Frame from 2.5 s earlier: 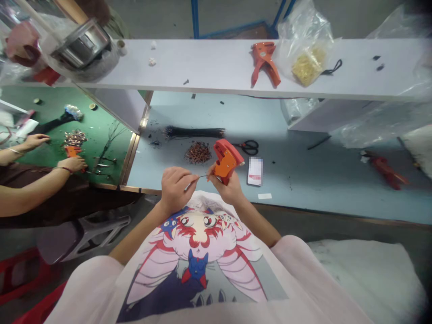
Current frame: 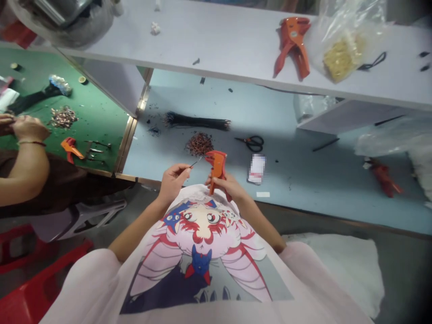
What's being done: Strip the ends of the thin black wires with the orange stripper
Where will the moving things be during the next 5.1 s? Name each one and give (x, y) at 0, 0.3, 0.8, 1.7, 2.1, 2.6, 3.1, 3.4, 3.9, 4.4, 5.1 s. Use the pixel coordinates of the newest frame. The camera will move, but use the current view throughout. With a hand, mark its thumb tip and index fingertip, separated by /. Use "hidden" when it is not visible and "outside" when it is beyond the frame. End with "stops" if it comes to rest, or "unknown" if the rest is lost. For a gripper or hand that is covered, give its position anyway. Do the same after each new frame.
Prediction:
orange wire stripper: (217, 167) (216, 169) (201, 162) (188, 167) (189, 169) (190, 167) (205, 156) (219, 167) (221, 170) (225, 167) (202, 166)
thin black wire: (192, 165) (191, 163) (175, 162) (177, 170) (178, 170) (179, 169) (179, 158) (176, 174) (184, 161) (183, 157) (175, 154)
left hand: (192, 170)/(191, 168) (190, 167)/(191, 166) (174, 167)/(178, 165) (175, 173)/(182, 172) (178, 174)/(184, 174) (181, 172)/(185, 172) (180, 160)/(182, 161) (177, 176)/(177, 179) (188, 160)/(187, 161) (187, 148)/(187, 151) (174, 156)/(176, 156)
right hand: (213, 178)/(210, 175) (215, 182)/(207, 180) (198, 179)/(192, 177) (187, 181)/(181, 185) (186, 180)/(185, 188) (186, 177)/(187, 189) (201, 160)/(197, 164) (214, 168)/(214, 170) (216, 171)/(216, 172) (216, 170)/(220, 168) (196, 186)/(190, 172)

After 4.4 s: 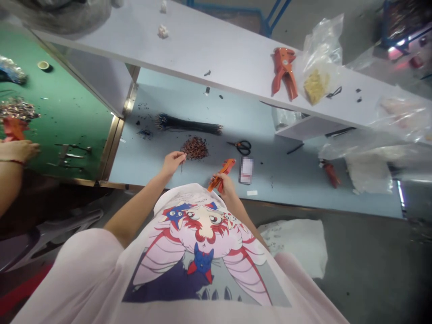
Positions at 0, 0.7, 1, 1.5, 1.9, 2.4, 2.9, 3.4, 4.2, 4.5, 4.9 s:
orange wire stripper: (225, 171) (215, 174) (214, 177) (214, 179) (212, 179) (212, 178) (212, 179) (211, 180) (220, 169) (228, 163) (249, 158)
thin black wire: (182, 162) (187, 163) (187, 167) (189, 168) (188, 169) (187, 169) (188, 170) (187, 170) (182, 169) (199, 175) (180, 169)
left hand: (188, 154)/(186, 156) (187, 165)/(188, 164) (188, 169)/(190, 168) (189, 170)/(192, 169) (188, 171)/(191, 170) (188, 171)/(190, 169) (188, 172)/(189, 172) (187, 172)/(189, 171) (184, 171)/(185, 170) (192, 179)/(195, 177) (180, 173)/(182, 173)
right hand: (216, 175)/(219, 172) (212, 194)/(202, 180) (212, 197)/(201, 184) (213, 197)/(203, 185) (209, 197)/(203, 191) (205, 200)/(202, 194) (206, 199)/(203, 195) (204, 196)/(210, 199) (209, 192)/(208, 182) (207, 178)/(209, 173) (222, 168)/(227, 166)

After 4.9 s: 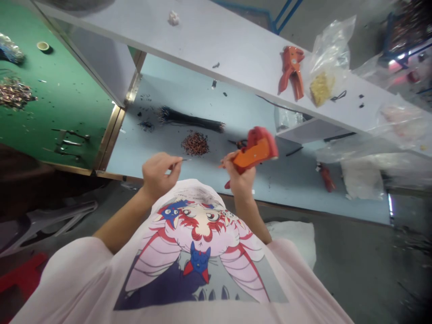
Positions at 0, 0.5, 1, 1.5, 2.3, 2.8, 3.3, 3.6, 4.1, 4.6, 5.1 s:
orange wire stripper: (254, 153) (215, 150) (227, 149) (215, 163) (211, 166) (210, 168) (211, 169) (210, 169) (216, 163) (238, 156) (248, 136)
thin black wire: (182, 160) (189, 161) (173, 147) (170, 148) (185, 158) (184, 160) (185, 161) (185, 161) (184, 158) (198, 167) (174, 149)
left hand: (183, 164)/(185, 164) (188, 164)/(190, 163) (173, 149)/(175, 147) (172, 150)/(172, 149) (184, 161)/(187, 159) (185, 162)/(186, 162) (185, 162)/(188, 162) (185, 163)/(188, 163) (183, 161)/(185, 159) (192, 171)/(195, 171) (175, 153)/(176, 152)
right hand: (226, 162)/(230, 160) (212, 164)/(216, 147) (226, 164)/(218, 155) (210, 182)/(205, 172) (211, 189)/(201, 181) (209, 188)/(203, 183) (211, 187)/(204, 185) (208, 186)/(206, 187) (218, 188)/(205, 178) (206, 173)/(211, 163) (220, 151)/(227, 143)

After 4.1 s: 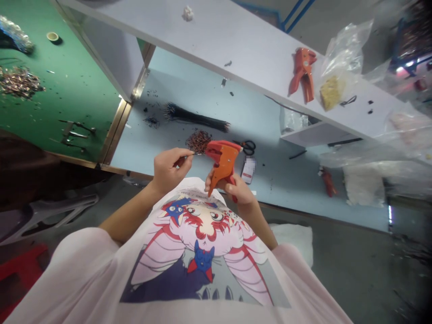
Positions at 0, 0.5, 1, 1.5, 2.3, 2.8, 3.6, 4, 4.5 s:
orange wire stripper: (224, 162) (248, 155) (257, 136) (214, 152) (214, 155) (216, 158) (216, 160) (215, 159) (213, 155)
thin black wire: (192, 155) (206, 165) (182, 146) (190, 159) (200, 157) (203, 162) (203, 162) (203, 161) (192, 156)
left hand: (191, 158)/(193, 156) (200, 169)/(203, 169) (183, 150)/(184, 149) (197, 151)/(194, 150) (201, 158)/(201, 160) (204, 163)/(207, 161) (207, 164)/(208, 163) (208, 162)/(205, 161) (195, 156)/(194, 157)
right hand: (226, 186)/(212, 176) (215, 171)/(220, 161) (228, 150)/(234, 142) (215, 169)/(206, 163) (219, 179)/(207, 172) (219, 178)/(207, 177) (218, 175)/(210, 179) (215, 170)/(211, 179) (214, 157)/(209, 163)

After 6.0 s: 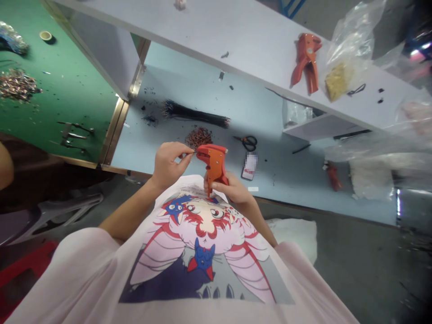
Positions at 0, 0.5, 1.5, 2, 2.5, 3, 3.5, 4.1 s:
orange wire stripper: (215, 165) (217, 164) (214, 165) (219, 157) (235, 151) (253, 144) (224, 148) (219, 162)
thin black wire: (193, 152) (193, 152) (191, 153) (193, 151) (206, 166) (177, 146) (186, 146) (194, 148)
left hand: (192, 154)/(193, 155) (192, 155)/(194, 156) (192, 156)/(194, 156) (192, 154)/(194, 154) (202, 166)/(203, 167) (177, 149)/(178, 150) (185, 149)/(187, 150) (190, 151)/(191, 151)
right hand: (211, 184)/(207, 182) (211, 182)/(207, 183) (205, 181)/(211, 191) (210, 180)/(207, 175) (211, 165)/(214, 163) (228, 157)/(231, 154) (214, 165)/(215, 158) (218, 186)/(208, 178)

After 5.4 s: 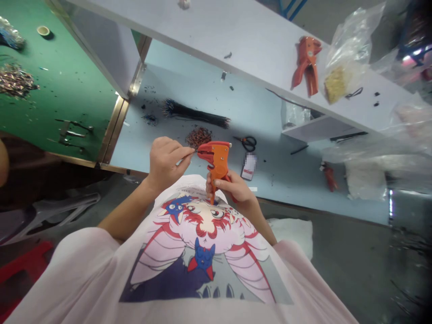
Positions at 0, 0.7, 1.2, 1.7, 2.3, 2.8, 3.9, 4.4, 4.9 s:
orange wire stripper: (219, 162) (217, 163) (224, 155) (240, 148) (247, 145) (276, 143) (216, 156) (217, 156) (219, 156)
thin black wire: (194, 151) (192, 154) (189, 151) (205, 164) (204, 163) (182, 154) (199, 156) (200, 159) (203, 159)
left hand: (192, 155)/(193, 154) (190, 156)/(192, 156) (187, 154)/(188, 155) (200, 166)/(202, 167) (200, 165)/(200, 167) (178, 157)/(180, 157) (198, 156)/(199, 158) (199, 160)/(205, 161) (201, 160)/(205, 162)
right hand: (214, 183)/(209, 182) (210, 182)/(212, 188) (216, 175)/(210, 169) (213, 165)/(216, 160) (217, 160)/(220, 159) (247, 151)/(250, 149) (217, 177)/(208, 172) (219, 175)/(207, 173) (220, 172)/(212, 175)

